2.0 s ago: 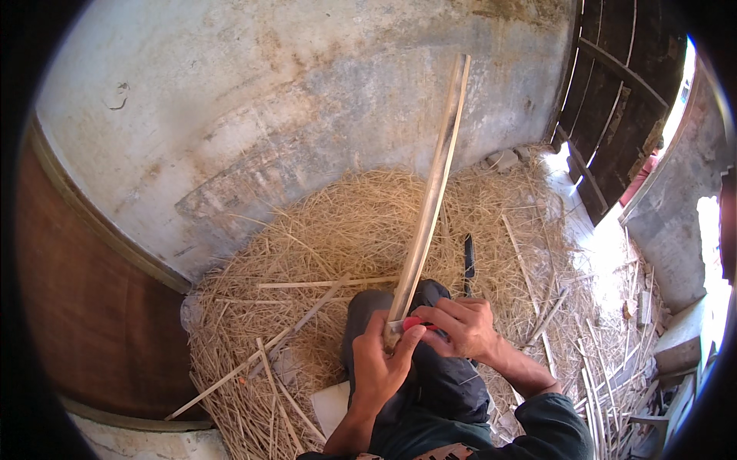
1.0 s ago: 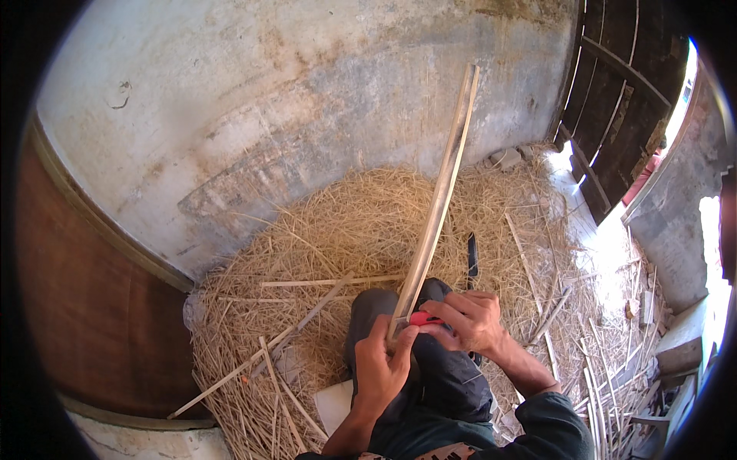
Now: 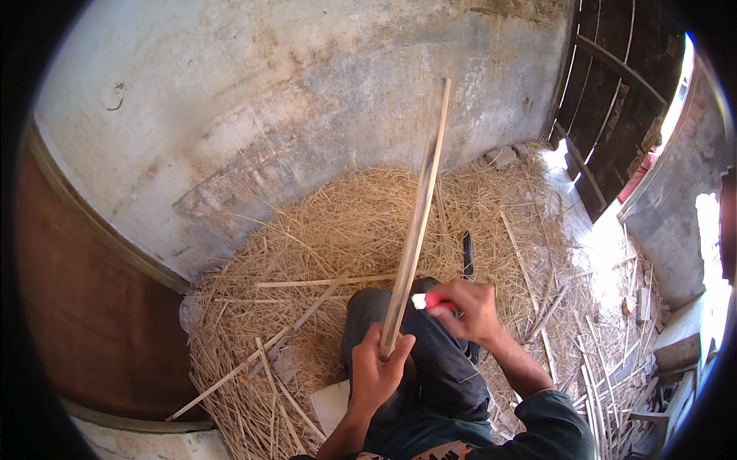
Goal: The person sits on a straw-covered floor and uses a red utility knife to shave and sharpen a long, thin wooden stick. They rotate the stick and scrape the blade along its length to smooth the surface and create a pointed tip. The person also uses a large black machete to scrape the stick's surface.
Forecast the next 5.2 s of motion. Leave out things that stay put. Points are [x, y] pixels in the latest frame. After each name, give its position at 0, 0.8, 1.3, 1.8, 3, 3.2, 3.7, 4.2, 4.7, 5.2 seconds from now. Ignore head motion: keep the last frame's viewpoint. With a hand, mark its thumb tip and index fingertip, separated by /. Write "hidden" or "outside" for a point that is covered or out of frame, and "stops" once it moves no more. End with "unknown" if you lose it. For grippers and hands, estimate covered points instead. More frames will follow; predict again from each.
long thin wooden stick: [420, 216] [431, 210] [436, 237] [412, 233] [438, 250] [441, 277] [411, 215] [424, 214] [448, 260] [417, 227]
red utility knife: [438, 301] [422, 311] [454, 251] [441, 291] [465, 240] [509, 182] [421, 319] [414, 324] [492, 208] [421, 317]
left hand: [410, 335]/[399, 344] [405, 327]/[394, 335] [403, 342]/[395, 354] [406, 338]/[398, 347] [407, 356]/[401, 366] [403, 373]/[397, 384] [410, 328]/[399, 339] [414, 326]/[399, 329] [411, 359]/[397, 371] [412, 333]/[406, 338]
right hand: [427, 308]/[433, 292] [416, 320]/[421, 301] [446, 257]/[449, 245] [430, 299]/[435, 286] [457, 241]/[459, 233] [508, 185]/[506, 187] [414, 328]/[418, 311] [413, 331]/[413, 316] [487, 207]/[489, 203] [416, 326]/[417, 312]

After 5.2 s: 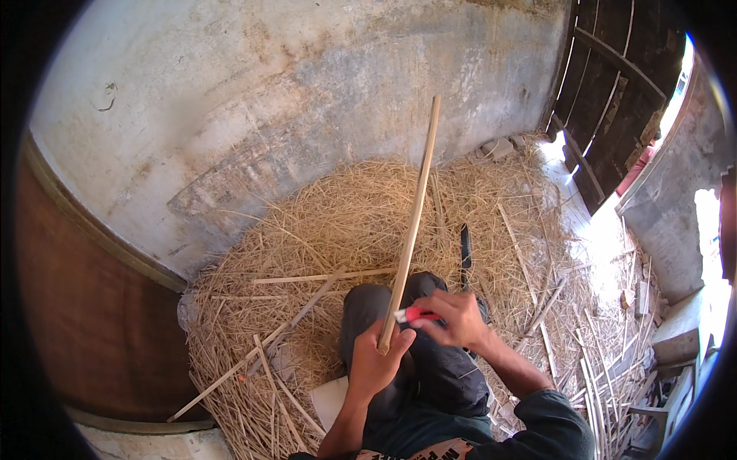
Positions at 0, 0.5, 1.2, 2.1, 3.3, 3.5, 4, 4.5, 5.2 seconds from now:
long thin wooden stick: [413, 222] [422, 211] [432, 242] [424, 217] [415, 238] [422, 222] [428, 222] [427, 258] [433, 248]
red utility knife: [419, 314] [415, 322] [449, 261] [414, 321] [439, 285] [418, 317] [418, 317] [460, 230] [446, 261]
left hand: [409, 331]/[404, 335] [411, 326]/[407, 325] [406, 350]/[399, 357] [404, 326]/[395, 333] [400, 338]/[390, 347] [408, 329]/[396, 334] [402, 329]/[390, 341] [398, 358]/[384, 372] [403, 337]/[396, 343]
right hand: [414, 323]/[415, 309] [412, 331]/[415, 314] [443, 263]/[446, 253] [410, 331]/[414, 313] [430, 291]/[434, 278] [412, 327]/[416, 308] [413, 324]/[418, 306] [458, 230]/[461, 222] [429, 266]/[420, 259]

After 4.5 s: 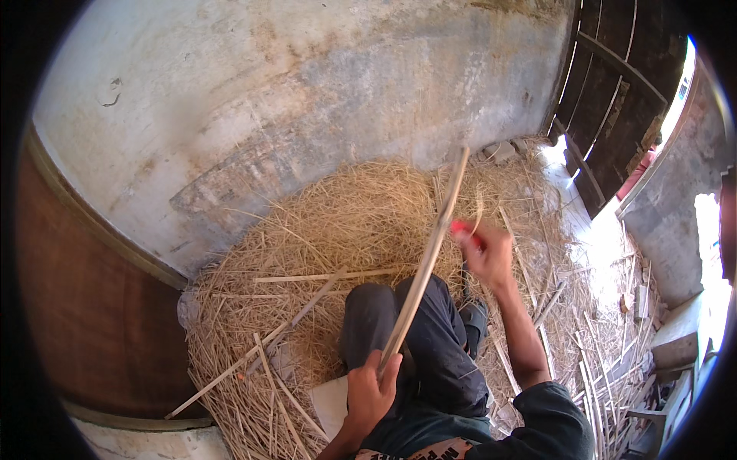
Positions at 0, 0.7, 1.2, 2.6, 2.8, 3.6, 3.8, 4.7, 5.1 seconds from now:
long thin wooden stick: [431, 258] [437, 248] [451, 233] [444, 270] [432, 273] [427, 226] stops
red utility knife: [464, 230] [449, 261] [462, 255] [492, 203] [505, 202] [425, 307] [428, 296] [429, 308] [426, 307]
left hand: [400, 357]/[387, 371] [405, 336]/[399, 341] [413, 326]/[414, 319] [401, 358]/[400, 361] [396, 362]/[398, 368] [405, 327]/[403, 341] [403, 333]/[400, 347] [412, 329]/[407, 337] [409, 327]/[400, 335]
right hand: [462, 231]/[465, 223] [433, 265]/[424, 258] [435, 262]/[429, 251] [486, 212]/[484, 204] [502, 207]/[500, 201] [420, 315]/[426, 299] [423, 298]/[428, 284] [421, 319]/[427, 301] [421, 314]/[427, 299]

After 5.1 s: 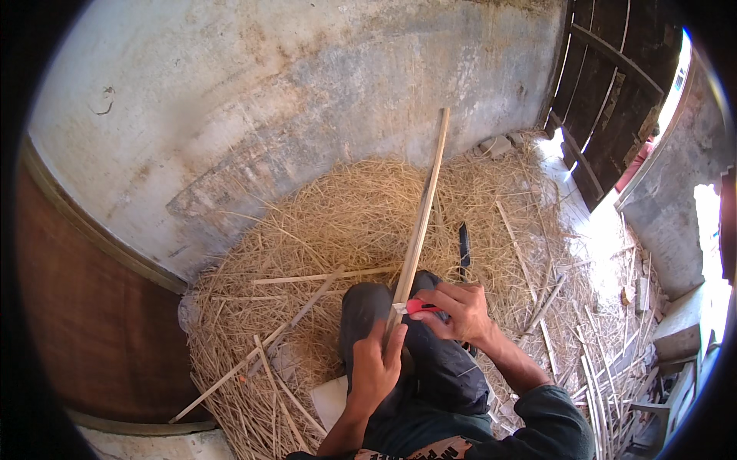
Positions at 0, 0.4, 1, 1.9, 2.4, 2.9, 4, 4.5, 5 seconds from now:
long thin wooden stick: [421, 228] [440, 273] [424, 231] [417, 253] [440, 237] [416, 223] [421, 226] [434, 255] [420, 229]
red utility knife: [420, 306] [487, 197] [422, 312] [477, 217] [458, 252] [421, 310] [413, 308] [472, 221] [417, 310]
left hand: [404, 327]/[395, 335] [407, 366]/[396, 376] [407, 330]/[405, 342] [390, 350]/[391, 358] [398, 336]/[416, 343] [396, 323]/[397, 320] [393, 316]/[387, 310] [393, 343]/[389, 339] [390, 330]/[387, 325]
right hand: [415, 313]/[421, 298] [483, 196]/[483, 192] [417, 320]/[422, 303] [471, 219]/[466, 216] [429, 262]/[426, 247] [417, 316]/[421, 298] [407, 317]/[413, 299] [462, 227]/[466, 221] [411, 319]/[415, 302]

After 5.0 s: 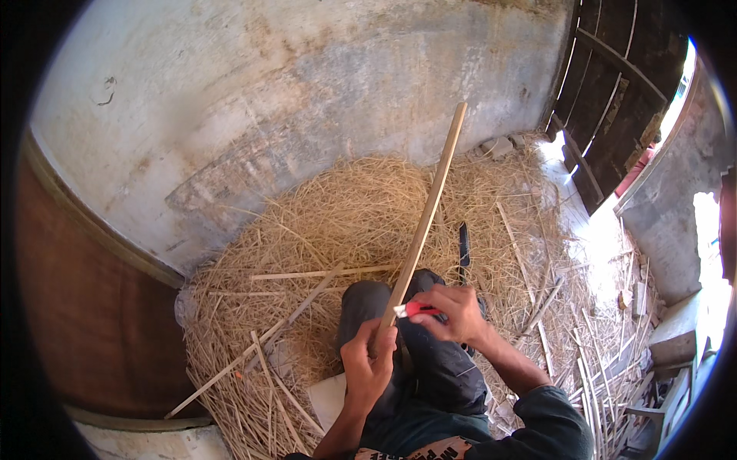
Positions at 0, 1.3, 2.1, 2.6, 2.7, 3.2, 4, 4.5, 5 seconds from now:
long thin wooden stick: [424, 228] [426, 234] [438, 284] [440, 259] [441, 258] [438, 232] [434, 226] [441, 270] [404, 240]
red utility knife: [419, 309] [422, 303] [513, 188] [464, 244] [465, 246] [454, 268] [424, 307] [486, 206] [432, 281]
left hand: [392, 329]/[389, 324] [384, 335]/[392, 341] [389, 368]/[393, 380] [388, 336]/[411, 360] [391, 334]/[419, 355] [395, 320]/[413, 341] [405, 317]/[405, 328] [399, 352]/[398, 364] [379, 326]/[399, 338]
right hand: [413, 318]/[417, 301] [414, 311]/[416, 297] [507, 188]/[504, 191] [444, 252]/[432, 247] [442, 254]/[430, 250] [447, 277]/[445, 269] [418, 315]/[423, 299] [480, 209]/[480, 204] [424, 289]/[428, 275]

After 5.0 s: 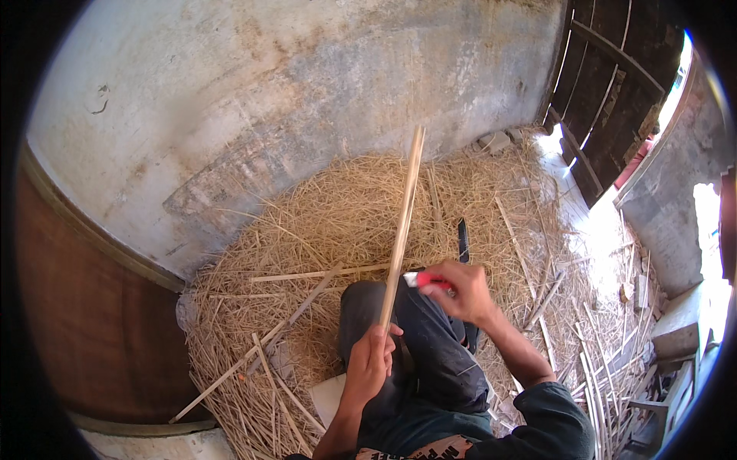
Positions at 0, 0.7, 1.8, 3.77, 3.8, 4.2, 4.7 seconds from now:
long thin wooden stick: [401, 239] [412, 223] [410, 228] [439, 196] [442, 192] [416, 185] [432, 219]
red utility knife: [430, 281] [412, 296] [415, 304] [469, 179] [472, 176] [447, 179] [455, 207]
left hand: [377, 327]/[398, 338] [391, 323]/[385, 329] [387, 329]/[389, 328] [417, 283]/[432, 279] [418, 276]/[430, 270] [412, 235]/[422, 226] [424, 255]/[440, 253]
right hand: [422, 289]/[426, 274] [406, 306]/[410, 287] [409, 313]/[412, 295] [442, 196]/[440, 195] [444, 192]/[442, 190] [421, 190]/[422, 188] [435, 221]/[424, 215]

